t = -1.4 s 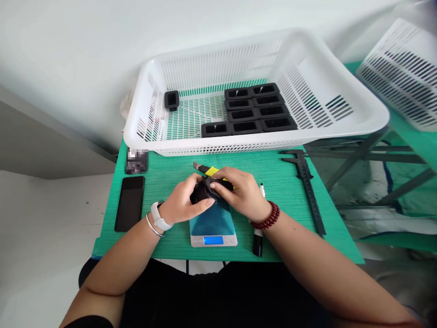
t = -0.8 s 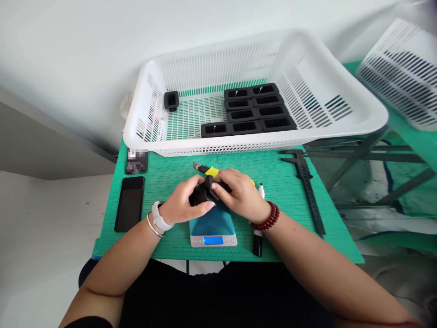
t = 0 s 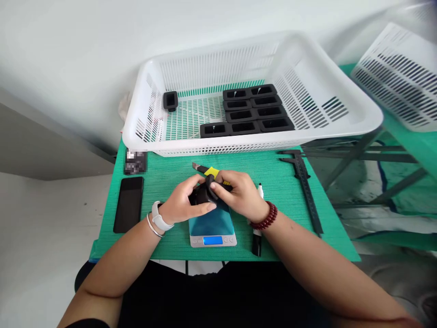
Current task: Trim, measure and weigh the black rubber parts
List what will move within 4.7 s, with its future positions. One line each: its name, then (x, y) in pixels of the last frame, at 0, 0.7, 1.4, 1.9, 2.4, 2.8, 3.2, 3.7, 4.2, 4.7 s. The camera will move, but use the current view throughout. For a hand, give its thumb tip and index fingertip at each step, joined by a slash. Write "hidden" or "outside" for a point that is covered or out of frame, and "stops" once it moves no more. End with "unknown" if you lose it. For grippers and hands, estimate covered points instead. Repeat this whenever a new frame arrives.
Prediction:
black rubber part: (201, 195) (201, 194) (195, 189) (201, 196) (195, 184) (189, 172) (192, 173) (200, 177) stops
small black cloth: (212, 187) (212, 187) (217, 178) (212, 186) (220, 173) (247, 163) (266, 160) stops
white marker with black cap: (257, 230) (257, 230) (257, 230) (257, 230) (257, 230) (257, 230) (257, 230) (277, 240) (261, 215) (260, 214)
left hand: (217, 207)/(211, 189) (217, 208)/(209, 188) (204, 193)/(198, 183) (217, 209)/(207, 189) (197, 182)/(194, 177) (175, 164)/(184, 160) (181, 162)/(192, 162) (200, 180)/(199, 168) (201, 184)/(197, 167) (203, 185)/(198, 168)
right hand: (210, 184)/(221, 192) (210, 185)/(221, 190) (217, 176)/(216, 182) (210, 185)/(215, 191) (218, 172)/(219, 177) (245, 160)/(247, 165) (273, 202)/(257, 190) (272, 229)/(264, 230) (231, 187)/(234, 193) (234, 186)/(237, 197)

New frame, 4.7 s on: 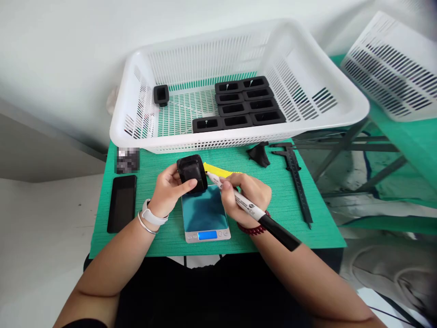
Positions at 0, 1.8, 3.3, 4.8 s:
black rubber part: (193, 174) (189, 173) (197, 177) (208, 195)
white marker with black cap: (250, 209) hidden (239, 198) (249, 203)
left hand: (195, 182)/(190, 165) (197, 183)/(188, 165) (199, 188)/(186, 170) (209, 208)/(206, 183)

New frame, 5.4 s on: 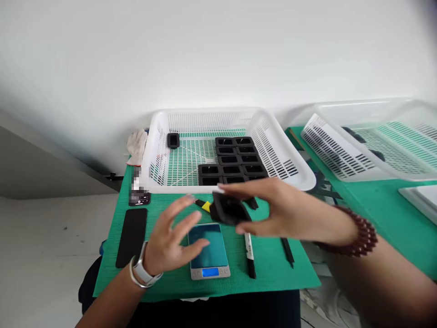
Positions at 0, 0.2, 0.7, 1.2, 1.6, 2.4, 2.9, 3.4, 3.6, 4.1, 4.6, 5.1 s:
black rubber part: (230, 209) (212, 152) (208, 160) stops
black rubber part: (173, 140) (173, 140) (173, 140) (173, 140) (173, 142) (221, 175) (209, 242) stops
yellow utility knife: (207, 207) (207, 207) (207, 207) (207, 207) (207, 207) (207, 207) (207, 207) (207, 207) (207, 207) (207, 207) (216, 212) (216, 208)
left hand: (200, 237)/(198, 213) (146, 204)/(140, 191) (132, 180)/(128, 171) (186, 187)/(180, 185) (186, 165)/(180, 167) (192, 229)/(191, 228) (192, 224)/(193, 229) (184, 215)/(185, 226) (184, 213)/(185, 225) (176, 231)/(180, 242) outside/(216, 324) outside
right hand: (232, 224)/(213, 187) (212, 164)/(208, 148) (210, 167)/(206, 155) (183, 150)/(181, 141) (169, 151)/(176, 146) (226, 198)/(224, 189) (227, 256)/(214, 245) (236, 222)/(236, 224) (230, 223)/(229, 223) (230, 220)/(227, 218) (217, 217)/(214, 207) (218, 213)/(216, 203)

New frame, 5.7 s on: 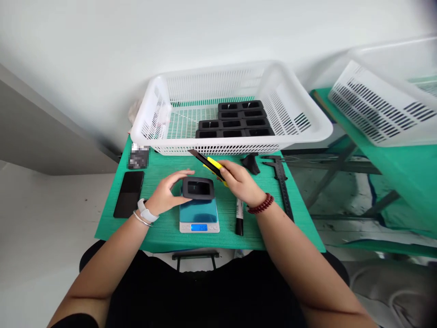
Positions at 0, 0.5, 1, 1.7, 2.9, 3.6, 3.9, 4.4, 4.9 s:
black rubber part: (198, 189) (171, 170) (176, 175) stops
yellow utility knife: (214, 168) (214, 173) (209, 184) (209, 186) (216, 175) (215, 175) (213, 179) (216, 174) (214, 179)
left hand: (192, 197)/(191, 181) (169, 159)/(168, 163) (171, 164)/(172, 170) (176, 163)/(171, 173) (177, 165)/(172, 174) (176, 163)/(173, 174) stops
right hand: (217, 169)/(212, 167) (212, 177)/(212, 174) (209, 187)/(209, 181) (209, 187)/(209, 182) (214, 180)/(214, 175) stops

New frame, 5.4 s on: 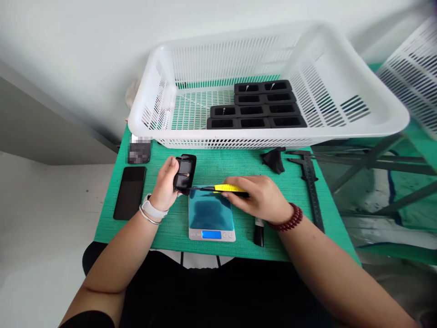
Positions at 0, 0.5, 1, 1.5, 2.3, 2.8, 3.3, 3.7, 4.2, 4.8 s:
yellow utility knife: (225, 189) (225, 184) (230, 178) (236, 174) (235, 177) (234, 177) (234, 175) (236, 174) (234, 180) (232, 177)
left hand: (178, 157)/(178, 167) (176, 157)/(179, 167) (180, 160)/(180, 168) (182, 165)/(183, 166) (189, 172)/(180, 165) (187, 170)/(184, 162) (187, 171)/(185, 164) (185, 168)/(188, 161) (183, 169)/(185, 170) (182, 168)/(190, 162)
right hand: (225, 191)/(224, 185) (225, 189)/(225, 181) (229, 184)/(228, 177) (232, 180)/(233, 173) (234, 183)/(232, 176) (233, 180)/(232, 175) (233, 179)/(231, 174) (234, 178)/(232, 174) (232, 184)/(230, 182) (232, 182)/(231, 180)

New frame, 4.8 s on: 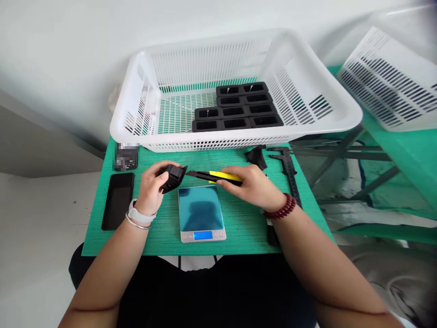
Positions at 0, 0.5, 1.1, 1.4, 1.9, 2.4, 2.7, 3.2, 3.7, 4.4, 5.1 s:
black rubber part: (172, 178) (170, 176) (162, 173) (152, 170) (167, 172) (171, 174) (172, 175) stops
white marker with black cap: (270, 223) (270, 223) (235, 177) (208, 165) (214, 166) stops
yellow utility knife: (219, 177) (268, 154) (237, 185) (208, 169) (215, 174) (216, 178) (218, 175) (217, 176) (221, 173) stops
left hand: (169, 172)/(177, 165) (166, 170)/(173, 164) (158, 166)/(167, 161) (146, 163)/(155, 158) (166, 166)/(171, 166) (163, 164)/(173, 167) (165, 166)/(174, 168) (168, 168)/(175, 170) stops
right hand: (219, 182)/(218, 180) (248, 173)/(259, 168) (243, 189)/(247, 192) (218, 169)/(218, 168) (210, 178)/(217, 181) (212, 179)/(219, 180) (213, 178)/(219, 180) (213, 179)/(221, 180) (215, 177)/(224, 180) stops

